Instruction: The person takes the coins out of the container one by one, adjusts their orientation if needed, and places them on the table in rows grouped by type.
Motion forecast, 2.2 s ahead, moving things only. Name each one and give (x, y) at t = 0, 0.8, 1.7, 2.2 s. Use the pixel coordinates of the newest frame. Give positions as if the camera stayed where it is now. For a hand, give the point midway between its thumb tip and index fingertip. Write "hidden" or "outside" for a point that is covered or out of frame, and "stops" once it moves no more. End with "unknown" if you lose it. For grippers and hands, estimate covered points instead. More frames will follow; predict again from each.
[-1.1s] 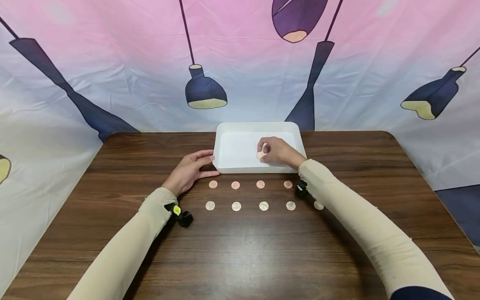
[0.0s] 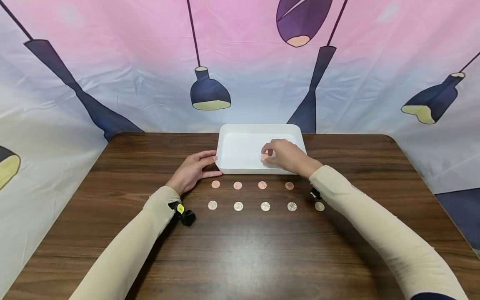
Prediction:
copper coin: (265, 157) (304, 165) (313, 183) (312, 185)
right hand: (258, 158) (296, 167) (307, 184) (306, 186)

